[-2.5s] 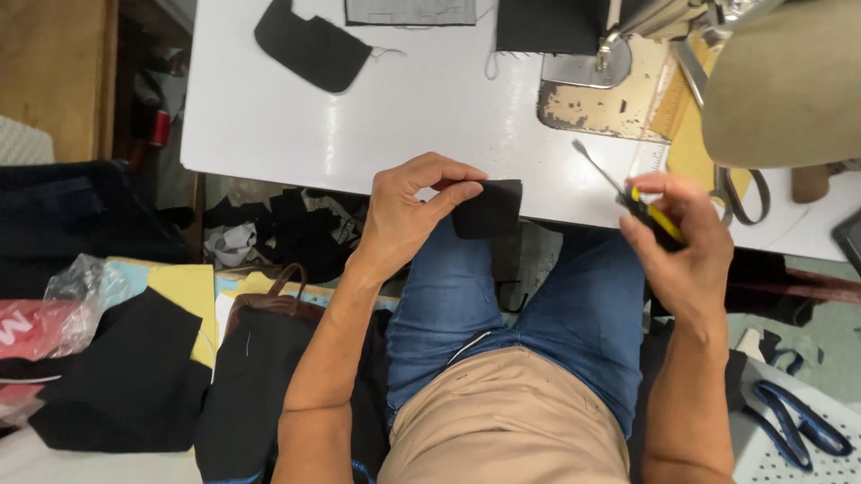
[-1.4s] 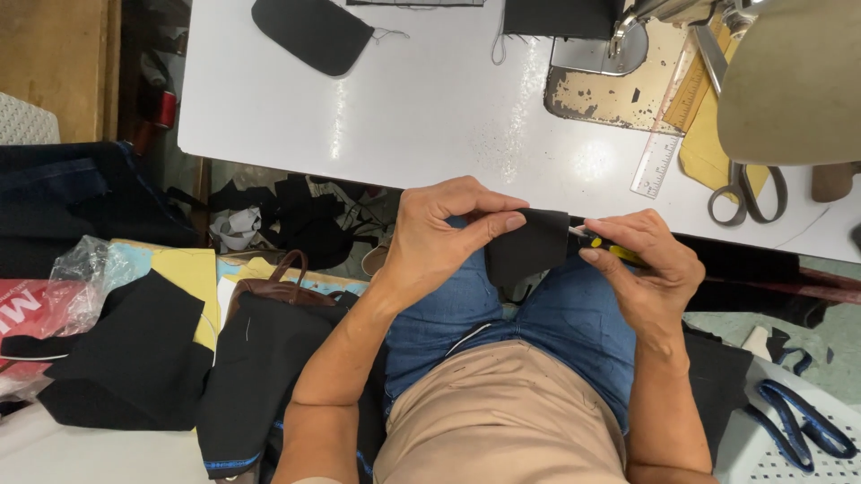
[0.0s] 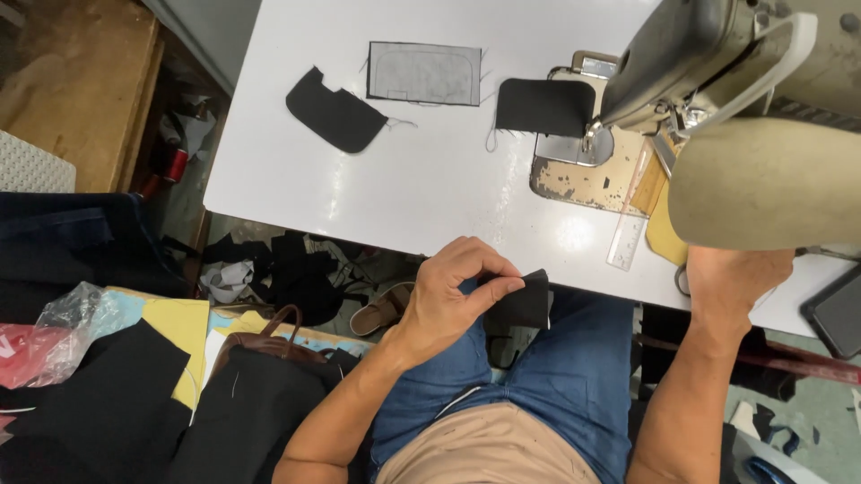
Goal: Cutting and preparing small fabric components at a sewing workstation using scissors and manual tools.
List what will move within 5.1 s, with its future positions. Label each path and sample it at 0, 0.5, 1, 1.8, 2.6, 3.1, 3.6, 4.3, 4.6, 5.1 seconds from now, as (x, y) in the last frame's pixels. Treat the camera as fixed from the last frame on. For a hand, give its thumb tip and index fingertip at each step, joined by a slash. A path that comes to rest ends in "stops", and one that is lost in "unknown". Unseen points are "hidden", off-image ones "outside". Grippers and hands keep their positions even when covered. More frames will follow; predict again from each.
black rounded fabric pocket flap: (519, 301) (525, 266) (525, 265) (530, 267) (551, 272) (549, 289) (554, 300) stops
left hand: (523, 280)/(520, 277) (544, 225)/(538, 228) (533, 220)/(529, 222) (533, 220)/(525, 220) (555, 236)/(548, 203) (556, 268)/(566, 236) (572, 276)/(570, 270) (583, 281)/(578, 276) (573, 276)/(580, 265) (572, 279)/(564, 274)
right hand: (711, 222)/(736, 199) (529, 243)/(539, 217) (532, 226)/(535, 216) (544, 219)/(546, 219) (576, 222)/(581, 219) (561, 259)/(575, 250) (582, 257)/(587, 257) (585, 264)/(589, 264) (572, 269)/(579, 270) (578, 262)/(580, 267)

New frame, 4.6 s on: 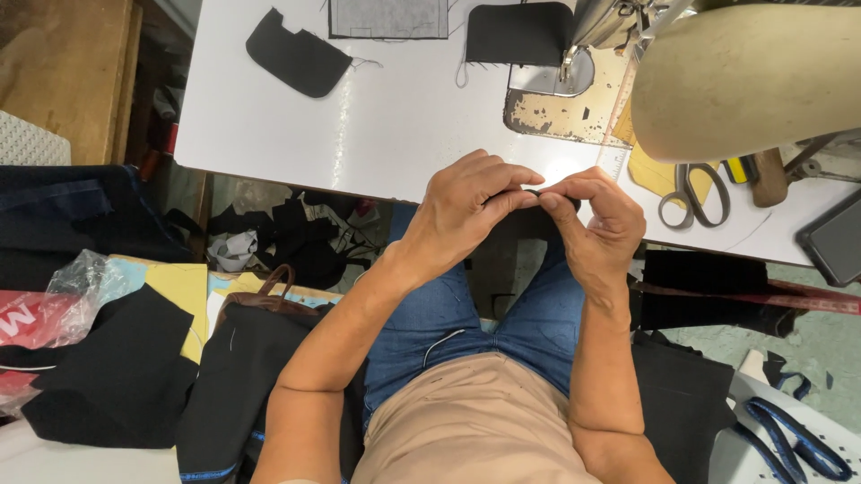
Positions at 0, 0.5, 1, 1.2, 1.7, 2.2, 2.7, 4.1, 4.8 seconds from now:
black rounded fabric pocket flap: (526, 223) (527, 221) (523, 223) (524, 223) (520, 218) (507, 215) (515, 210) (505, 197) (500, 209)
left hand: (534, 194)/(541, 182) (536, 199)/(528, 194) (531, 198)/(527, 194) (534, 198)/(527, 191) (530, 188)/(520, 189) (517, 189)/(507, 182) (514, 174)/(509, 180) (520, 164)/(520, 140) (507, 172)/(504, 168)
right hand: (539, 192)/(548, 193) (547, 186)/(551, 191) (532, 193)/(543, 197) (547, 191)/(555, 194) (536, 184)/(541, 193) (522, 193)/(525, 196) (533, 185)/(534, 191) (527, 165)/(539, 158) (517, 166)/(524, 171)

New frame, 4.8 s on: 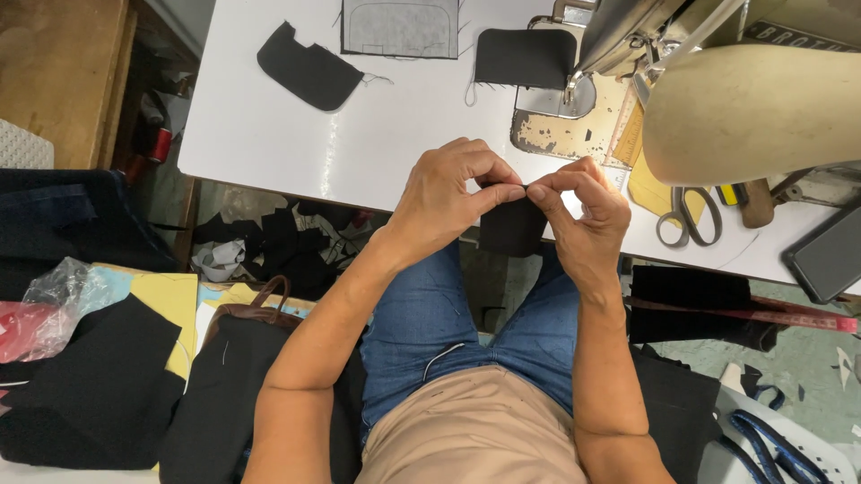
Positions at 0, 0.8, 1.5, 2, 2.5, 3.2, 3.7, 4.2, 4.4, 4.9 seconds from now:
black rounded fabric pocket flap: (513, 226) (505, 226) (501, 225) (487, 222) (501, 214) (493, 209) (452, 157) (479, 198) (471, 204) (468, 181)
yellow and black screwdriver: (730, 194) (730, 194) (730, 194) (730, 194) (730, 194) (730, 194) (729, 197) (726, 201) (726, 203) (581, 247)
left hand: (521, 191)/(518, 187) (515, 199)/(512, 189) (517, 202)/(510, 189) (510, 184)/(503, 179) (499, 180)/(494, 175) (513, 193)/(507, 178) (524, 204)/(513, 173) (487, 182)/(486, 162) (476, 178)/(473, 174) (487, 142)/(486, 130)
right hand: (529, 185)/(535, 190) (531, 194)/(538, 196) (524, 197)/(531, 196) (524, 190)/(523, 187) (520, 197)/(536, 188) (549, 198)/(562, 186) (705, 196)/(697, 201) (745, 164)/(766, 121) (711, 203)/(725, 191) (576, 251)/(588, 234)

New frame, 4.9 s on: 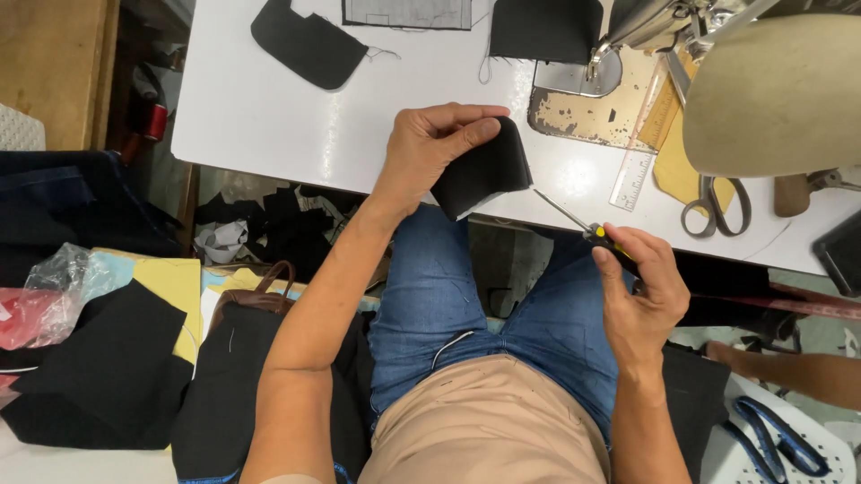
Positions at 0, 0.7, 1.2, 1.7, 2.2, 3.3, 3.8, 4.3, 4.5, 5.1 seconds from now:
black rounded fabric pocket flap: (482, 169) (521, 215) (497, 181) (531, 229) (527, 235) (544, 233) (546, 234) (537, 209) stops
yellow and black screwdriver: (600, 238) (595, 231) (610, 241) (599, 233) (598, 240) (578, 250) (579, 251) (765, 186) stops
left hand: (503, 126)/(502, 112) (539, 189)/(533, 162) (498, 137)/(491, 120) (546, 193)/(538, 168) (539, 207)/(533, 181) (555, 206)/(545, 184) (560, 210)/(549, 183) (546, 186)/(542, 177) (544, 193)/(538, 179) (575, 263)/(569, 254)
right hand: (595, 244)/(609, 226) (583, 233)/(599, 216) (608, 245)/(625, 232) (586, 233)/(602, 218) (585, 243)/(601, 229) (567, 254)/(584, 242) (570, 253)/(583, 237) (766, 156)/(773, 127) (731, 164)/(734, 186) (575, 227)/(572, 213)

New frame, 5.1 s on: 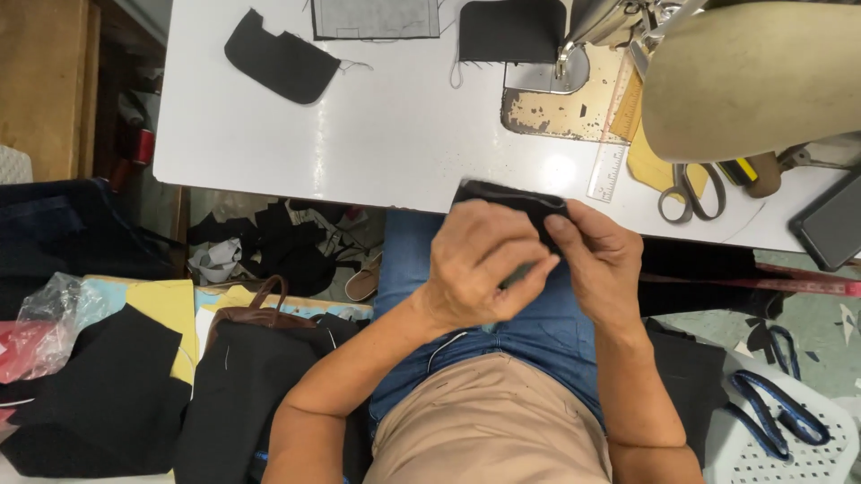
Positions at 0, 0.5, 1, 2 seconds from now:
black rounded fabric pocket flap: (514, 208) (537, 227) (534, 241) (553, 246)
left hand: (554, 257)/(548, 249) (542, 224)/(538, 196) (537, 232)/(537, 224) (544, 221)/(550, 218)

